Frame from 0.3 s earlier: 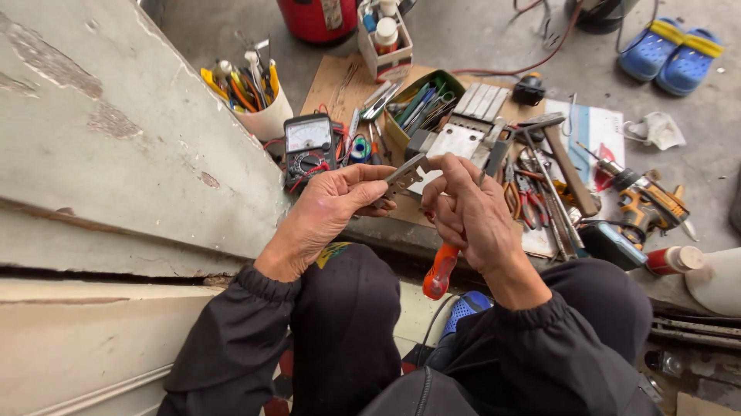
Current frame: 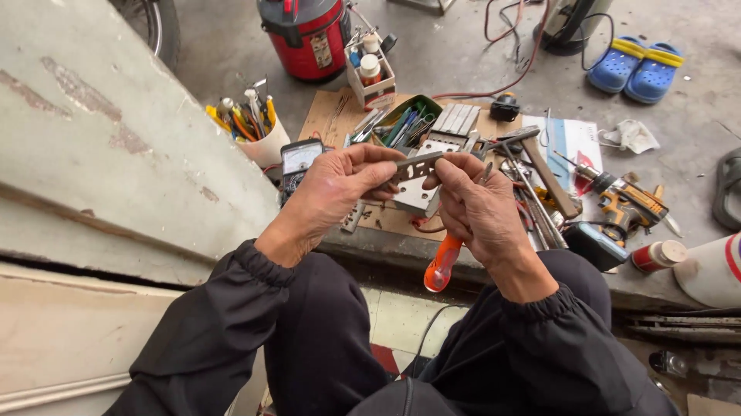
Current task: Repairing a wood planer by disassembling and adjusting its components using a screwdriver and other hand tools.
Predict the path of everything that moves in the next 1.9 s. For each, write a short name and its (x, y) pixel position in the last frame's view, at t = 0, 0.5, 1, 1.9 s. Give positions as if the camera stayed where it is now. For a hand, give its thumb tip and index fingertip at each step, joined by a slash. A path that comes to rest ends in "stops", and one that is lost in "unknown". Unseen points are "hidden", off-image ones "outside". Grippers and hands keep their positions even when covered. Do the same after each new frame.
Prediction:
slotted metal planer blade holder: (415, 169) (420, 112) (404, 105) (396, 113)
orange-handled screwdriver: (452, 243) (445, 194) (424, 187) (420, 192)
left hand: (392, 168)/(398, 156) (405, 110)/(402, 103) (406, 104)/(405, 97) (381, 96)/(385, 104)
right hand: (445, 161)/(435, 161) (442, 121)/(437, 122) (422, 123)/(418, 130) (408, 131)/(402, 140)

